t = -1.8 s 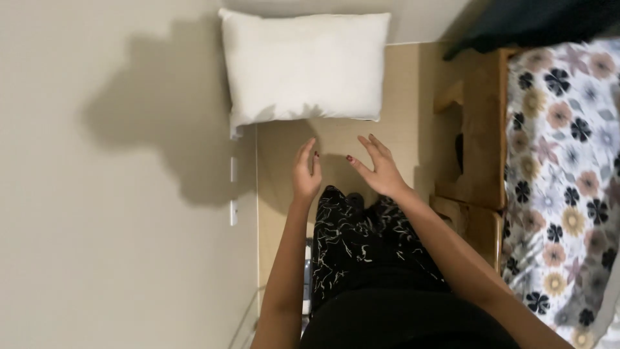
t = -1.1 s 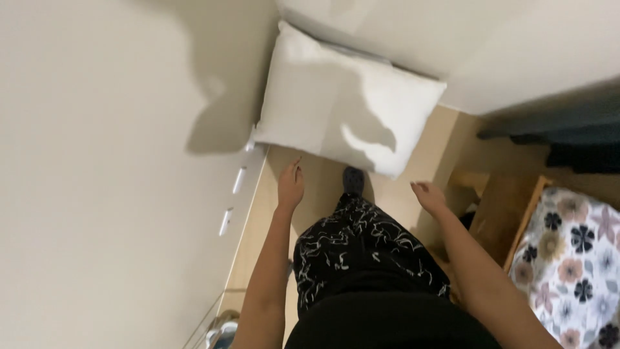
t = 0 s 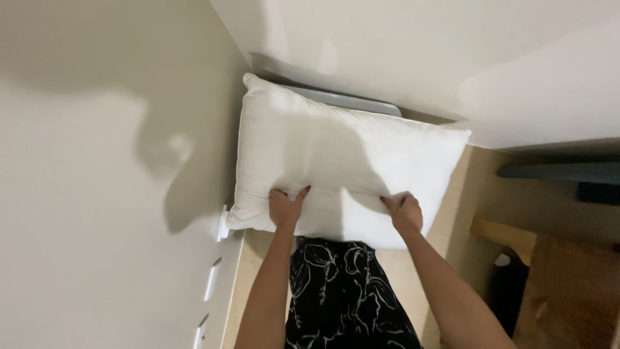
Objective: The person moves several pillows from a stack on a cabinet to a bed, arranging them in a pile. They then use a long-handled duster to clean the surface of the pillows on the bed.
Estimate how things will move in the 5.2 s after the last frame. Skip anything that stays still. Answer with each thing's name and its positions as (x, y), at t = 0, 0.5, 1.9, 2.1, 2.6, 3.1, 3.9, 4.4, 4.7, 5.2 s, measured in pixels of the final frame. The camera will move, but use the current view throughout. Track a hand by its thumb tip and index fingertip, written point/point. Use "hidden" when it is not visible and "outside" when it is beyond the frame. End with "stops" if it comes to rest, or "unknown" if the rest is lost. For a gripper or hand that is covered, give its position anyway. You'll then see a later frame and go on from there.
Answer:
cream pillow: (344, 170) (351, 184) outside outside outside outside outside outside outside outside
left hand: (311, 189)/(282, 194) (292, 184)/(294, 200) outside outside outside outside outside outside outside outside
right hand: (382, 199)/(402, 204) (404, 202)/(404, 211) outside outside outside outside outside outside outside outside

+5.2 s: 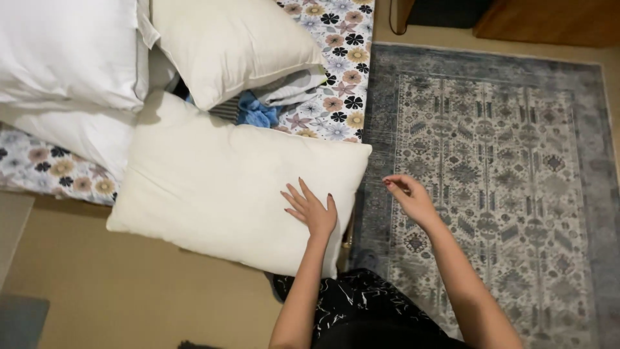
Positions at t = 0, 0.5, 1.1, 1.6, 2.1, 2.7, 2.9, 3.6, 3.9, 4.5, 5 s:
cream pillow: (237, 189) (248, 193) (253, 210) stops
cream pillow: (231, 41) (231, 41) (231, 41) (233, 41) (260, 30) outside (326, 7) (331, 1) stops
bundle of patterned pillowcases: (260, 105) (260, 105) (260, 105) (260, 105) (260, 105) (260, 105) (260, 105) (260, 105) (272, 94) (317, 66) (306, 33)
left hand: (330, 196)/(299, 179) (348, 165)/(322, 150) (274, 88)/(257, 112) (264, 72)/(257, 84) (325, 26)/(329, 45) (391, 15)/(389, 50) (394, 54)/(389, 66) (271, 111)/(274, 136) (271, 122)/(273, 154) (345, 93)/(331, 100) (318, 93)/(311, 90)
right hand: (391, 183)/(386, 180) (400, 166)/(394, 161) (367, 95)/(362, 96) (350, 62)/(345, 66) outside/(339, 10) outside outside/(425, 0) (324, 60)/(316, 38) (300, 67)/(305, 52) (334, 19)/(319, 17) outside

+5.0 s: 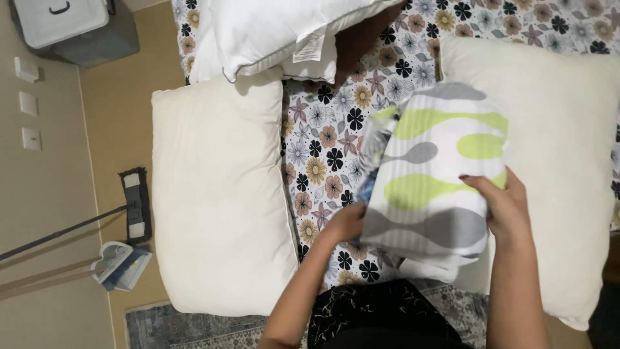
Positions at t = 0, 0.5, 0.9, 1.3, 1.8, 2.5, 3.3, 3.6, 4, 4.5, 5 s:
large white pillow with gray piping and tag: (291, 24) (291, 24) outside outside (473, 43) (519, 103) stops
white pillow with gray piping: (252, 68) (252, 68) (252, 68) (251, 19) outside (397, 48) (399, 39) stops
bundle of patterned pillowcases: (431, 179) (387, 162) stops
fluffy gray duster: hidden hidden hidden hidden hidden outside outside outside outside (258, 23) (320, 100)
left hand: (362, 221)/(367, 208) (277, 122)/(275, 117) (291, 80)/(295, 81) (287, 61)/(295, 72) outside (472, 86)/(474, 74) (279, 79)/(275, 68) (258, 51)/(245, 37) (262, 53)/(250, 40) (266, 68)/(253, 53) (270, 117)/(249, 65)
right hand: (473, 183)/(480, 161) (365, 63)/(396, 51) outside (522, 5)/outside unknown

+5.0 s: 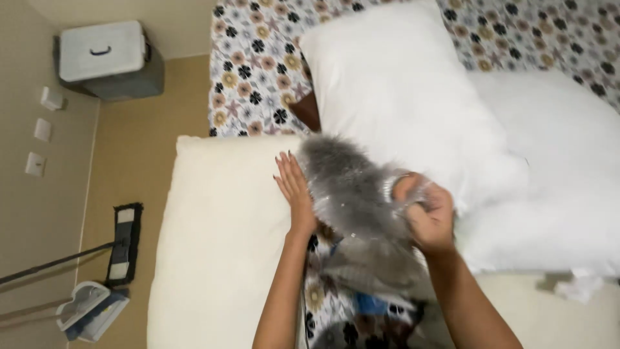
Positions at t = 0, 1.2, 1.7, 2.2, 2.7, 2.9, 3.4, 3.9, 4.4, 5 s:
fluffy gray duster: (354, 194) outside (323, 285) (296, 290) (351, 216) (261, 292) (320, 199) outside (248, 296) (297, 179)
left hand: (300, 198)/(291, 155) outside outside outside outside outside outside outside outside outside
right hand: (407, 201)/(402, 204) outside outside outside (383, 317)/(381, 325) outside (351, 283)/(355, 296) (353, 346)/(357, 343) outside (334, 270)/(331, 257)

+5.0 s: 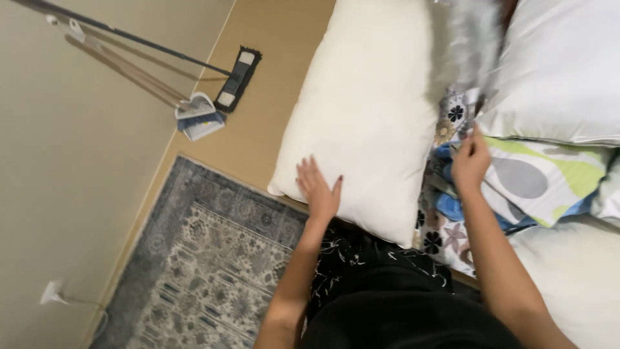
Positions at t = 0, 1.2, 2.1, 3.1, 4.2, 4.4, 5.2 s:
fluffy gray duster: (472, 48) (300, 81) (347, 155) (332, 167) (312, 152) (390, 32) (434, 27)
left hand: (342, 180)/(309, 160) (349, 186)/(335, 150) (349, 186)/(339, 159) (317, 196)/(304, 190) (315, 209)/(311, 204) (309, 201)/(300, 196) (342, 142)/(330, 118)
right hand: (468, 139)/(471, 127) (353, 150)/(349, 131) (405, 228)/(404, 212) (403, 238)/(397, 217) (415, 163)/(390, 148) (418, 109)/(414, 96) (416, 120)/(424, 104)

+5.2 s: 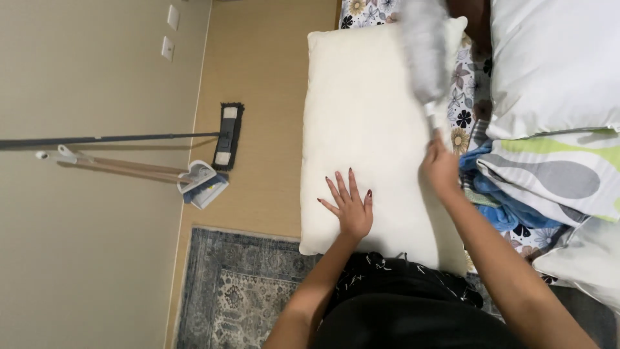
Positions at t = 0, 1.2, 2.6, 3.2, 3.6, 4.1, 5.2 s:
fluffy gray duster: (426, 53) (328, 189) (437, 133) (399, 157) (344, 261) (353, 272) (358, 178)
left hand: (369, 193)/(349, 172) (364, 203)/(351, 191) (364, 212)/(338, 192) (350, 268)/(312, 254) (342, 267)/(334, 260) (355, 255)/(344, 249) (360, 255)/(357, 255)
right hand: (437, 147)/(440, 129) (427, 227)/(416, 209) (466, 239)/(468, 221) (446, 255)/(443, 236) (443, 285)/(425, 270) (461, 289)/(445, 270) (434, 265)/(424, 249)

